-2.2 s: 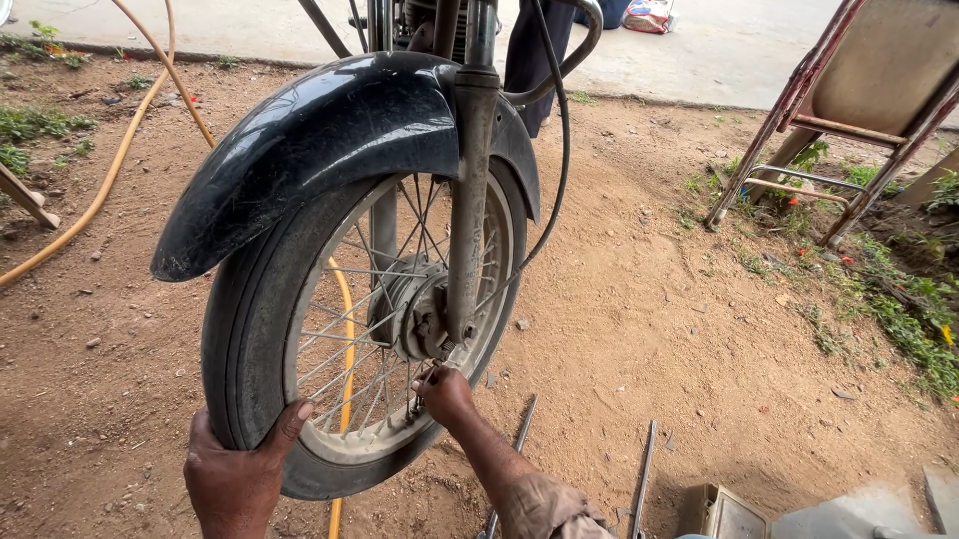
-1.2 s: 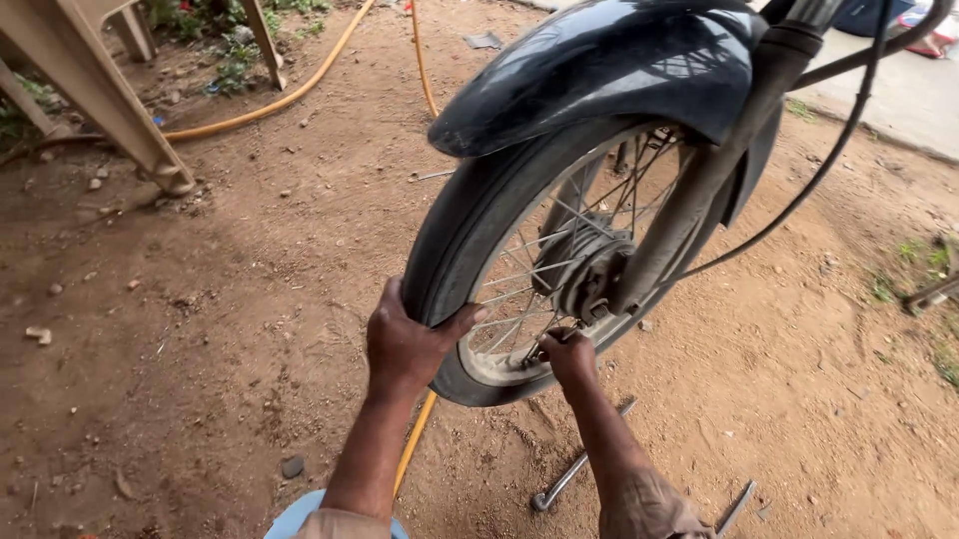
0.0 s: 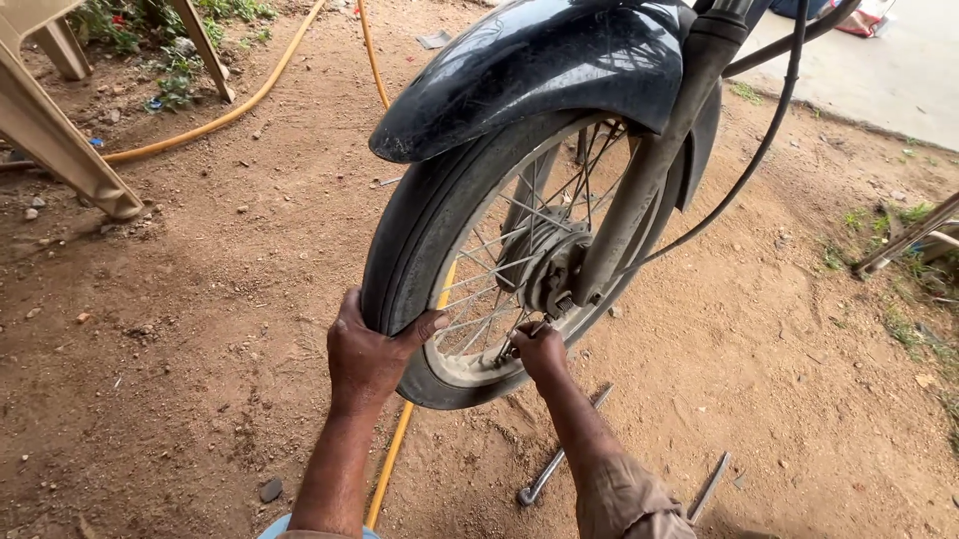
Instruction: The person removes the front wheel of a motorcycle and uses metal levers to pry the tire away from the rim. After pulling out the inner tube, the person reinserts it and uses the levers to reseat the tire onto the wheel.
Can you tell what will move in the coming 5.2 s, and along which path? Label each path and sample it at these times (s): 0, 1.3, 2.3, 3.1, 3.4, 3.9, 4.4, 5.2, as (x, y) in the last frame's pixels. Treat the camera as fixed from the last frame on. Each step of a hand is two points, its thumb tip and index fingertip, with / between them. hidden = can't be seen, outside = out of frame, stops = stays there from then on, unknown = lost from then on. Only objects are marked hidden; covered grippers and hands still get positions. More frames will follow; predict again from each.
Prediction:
spoked motorcycle front wheel: (521, 258) (547, 265) (530, 258) (538, 259) (531, 258) (540, 264) stops
left hand: (444, 316)/(390, 298) (451, 244)/(390, 251) (431, 305)/(387, 289) (445, 300)/(364, 292) (430, 297)/(382, 294) (436, 305)/(382, 301) (469, 227)/(389, 217) (472, 247)/(388, 234)
right hand: (513, 335)/(514, 333) (505, 330)/(505, 329) (502, 331)/(502, 328) (474, 332)/(473, 341) (482, 338)/(478, 341) (482, 338)/(479, 342) (484, 332)/(487, 337) (550, 315)/(545, 320)

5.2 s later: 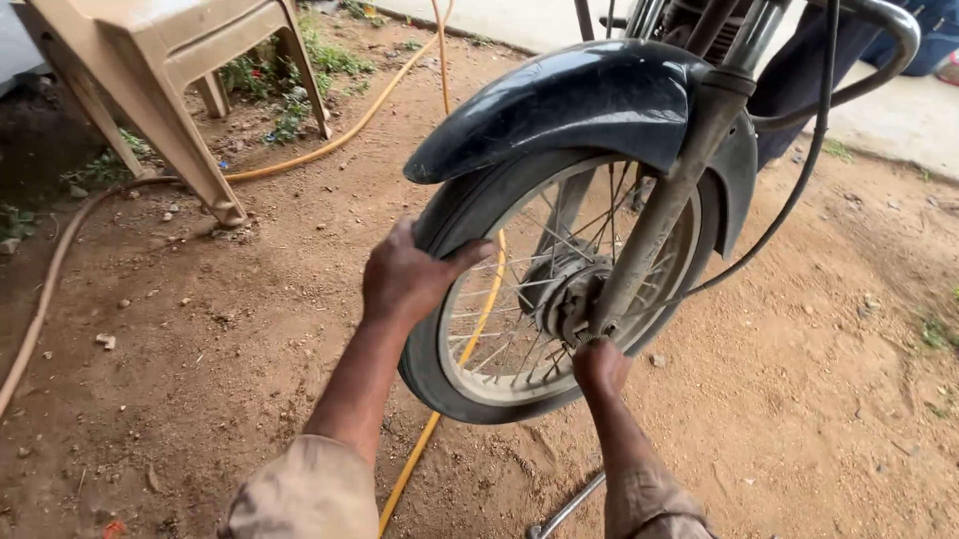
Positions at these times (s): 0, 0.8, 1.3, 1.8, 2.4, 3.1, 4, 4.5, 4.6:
spoked motorcycle front wheel: (551, 281) (562, 276) (570, 271) (566, 279) (565, 279) (606, 308) (605, 291) (593, 294) (593, 303)
left hand: (488, 251)/(426, 239) (478, 247)/(437, 249) (486, 231)/(443, 231) (498, 227)/(454, 227) (496, 238)/(437, 236) (652, 401)/(617, 353) (731, 420)/(697, 419) (729, 421)/(680, 412) (725, 419)/(680, 411)
right hand: (587, 344)/(583, 349) (600, 343)/(607, 341) (591, 333)/(593, 333) (588, 342)/(593, 345) (598, 351)/(598, 348) (754, 470)/(687, 447) (696, 440)/(712, 438) (700, 435)/(709, 443) (700, 438)/(712, 446)

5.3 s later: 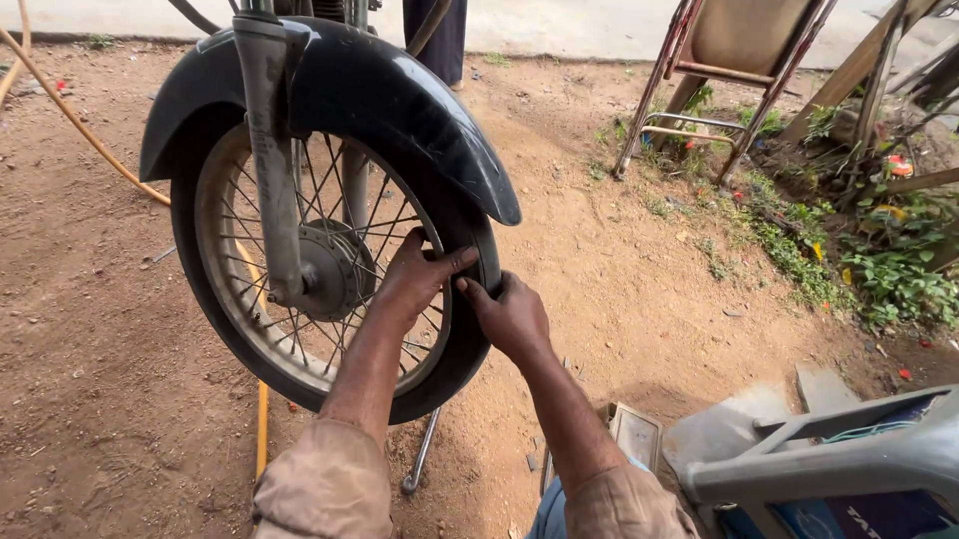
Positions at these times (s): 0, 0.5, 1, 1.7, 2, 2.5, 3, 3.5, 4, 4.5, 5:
left hand: (478, 255)/(446, 235) (475, 297)/(433, 266) (472, 307)/(411, 254) (469, 304)/(407, 263) (478, 354)/(436, 313) (469, 325)/(409, 267) (439, 411)/(404, 339) (476, 379)/(438, 338) (475, 346)/(420, 289) (475, 358)/(428, 303) (477, 316)/(443, 335)
right hand: (458, 284)/(489, 294) (459, 338)/(493, 328) (453, 352)/(481, 327) (456, 346)/(515, 312) (435, 377)/(460, 355) (447, 367)/(498, 324) (400, 430)/(432, 404) (448, 394)/(463, 370) (454, 371)/(493, 336) (449, 375)/(478, 344) (471, 328)/(482, 314)

